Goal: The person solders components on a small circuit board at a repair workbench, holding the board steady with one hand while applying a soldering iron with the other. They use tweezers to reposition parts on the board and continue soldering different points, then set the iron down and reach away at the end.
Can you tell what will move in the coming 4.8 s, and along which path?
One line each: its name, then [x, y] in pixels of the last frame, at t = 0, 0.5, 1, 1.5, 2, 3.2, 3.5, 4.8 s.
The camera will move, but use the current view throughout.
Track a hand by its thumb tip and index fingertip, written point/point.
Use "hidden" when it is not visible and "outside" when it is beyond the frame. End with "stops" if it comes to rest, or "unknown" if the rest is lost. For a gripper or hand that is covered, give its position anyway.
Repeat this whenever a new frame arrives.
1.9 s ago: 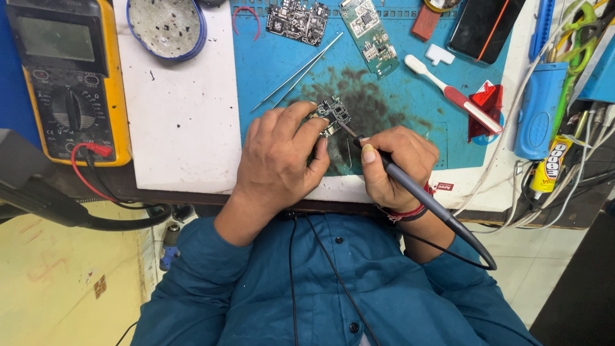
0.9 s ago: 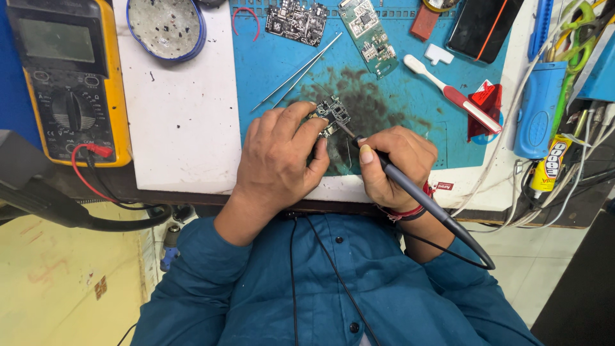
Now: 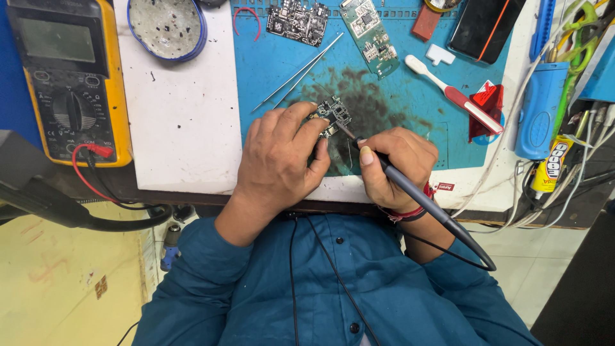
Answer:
grey soldering iron: [399, 177] [398, 178] [398, 178] [397, 179] [396, 180] [419, 145] [418, 148] [405, 166]
metal tweezers: [303, 70] [303, 70] [303, 70] [303, 70] [303, 70] [286, 58] [227, 41] [99, 40]
right hand: [364, 146]/[369, 145] [364, 146]/[368, 146] [363, 148]/[368, 147] [363, 148]/[368, 147] [362, 149]/[367, 148] [391, 115]/[390, 108] [387, 119]/[386, 112] [370, 139]/[376, 131]

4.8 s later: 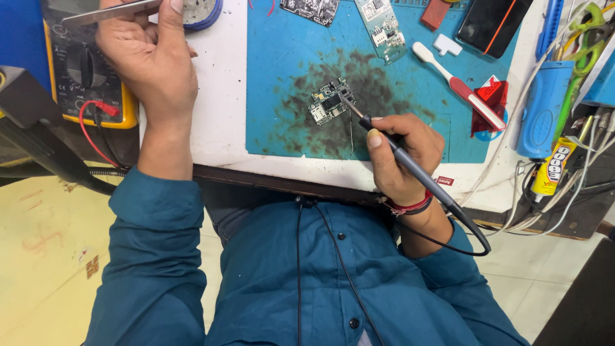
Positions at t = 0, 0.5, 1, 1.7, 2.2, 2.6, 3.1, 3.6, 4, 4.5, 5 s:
grey soldering iron: [406, 160] [406, 157] [417, 149] [410, 163] [408, 163] [407, 164] [406, 164] [410, 165] [395, 172] stops
metal tweezers: [120, 11] [92, 15] [244, 88] [300, 117] stops
small dark circuit board: [331, 102] [331, 102] [331, 102] [341, 95] stops
left hand: outside [155, 3]/outside [295, 90]/[286, 84] [328, 112]/[324, 104] stops
right hand: [373, 130]/[379, 123] [375, 127]/[384, 117] [385, 125]/[393, 114] [375, 131]/[381, 132] [373, 130]/[379, 132] [373, 132]/[379, 133] [372, 131]/[378, 133] [379, 135]/[395, 129] [364, 138]/[375, 136] stops

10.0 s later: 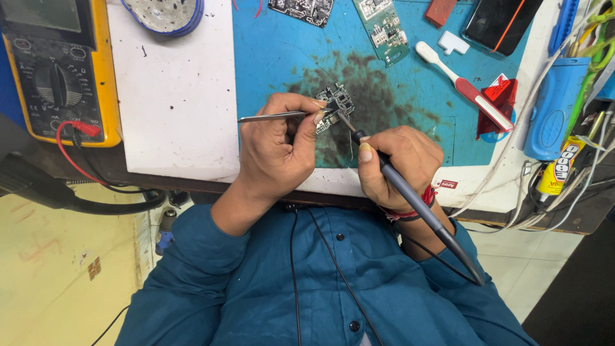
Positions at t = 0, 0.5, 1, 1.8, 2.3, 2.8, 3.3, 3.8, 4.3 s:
grey soldering iron: [394, 177] [396, 175] [398, 175] [369, 169] [387, 157] [405, 176] [401, 177] stops
right hand: [365, 139]/[372, 143] [366, 137]/[373, 141] [368, 137]/[375, 141] [339, 139]/[349, 122] [361, 131]/[386, 102] [366, 143]/[370, 140] [362, 144]/[366, 140] stops

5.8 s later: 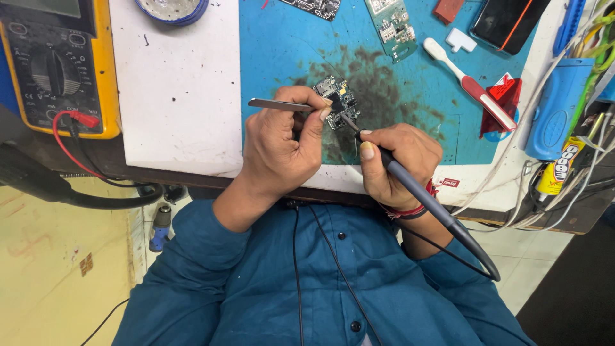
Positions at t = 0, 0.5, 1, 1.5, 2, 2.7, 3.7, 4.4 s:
grey soldering iron: [400, 173] [395, 177] [394, 177] [389, 180] stops

